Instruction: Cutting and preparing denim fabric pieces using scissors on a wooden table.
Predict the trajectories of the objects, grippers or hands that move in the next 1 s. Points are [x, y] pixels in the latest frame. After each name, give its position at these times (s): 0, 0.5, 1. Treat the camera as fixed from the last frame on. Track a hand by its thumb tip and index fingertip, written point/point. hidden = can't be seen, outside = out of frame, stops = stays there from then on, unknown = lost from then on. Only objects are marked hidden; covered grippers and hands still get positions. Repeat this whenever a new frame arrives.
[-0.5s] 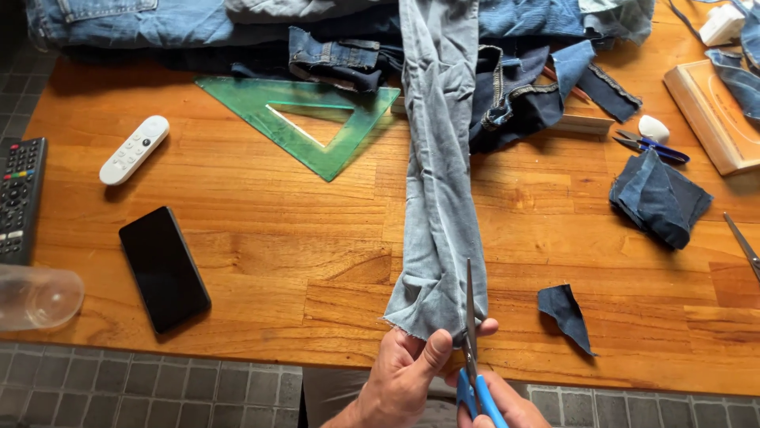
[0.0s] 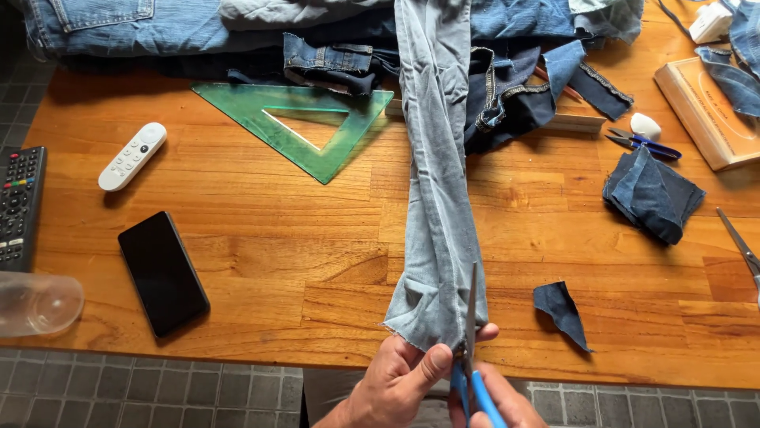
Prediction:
blue-handled scissors: [469, 359] [559, 308] [636, 265]
left hand: [447, 352]/[482, 328] [439, 347]/[475, 320] [416, 325]/[433, 339]

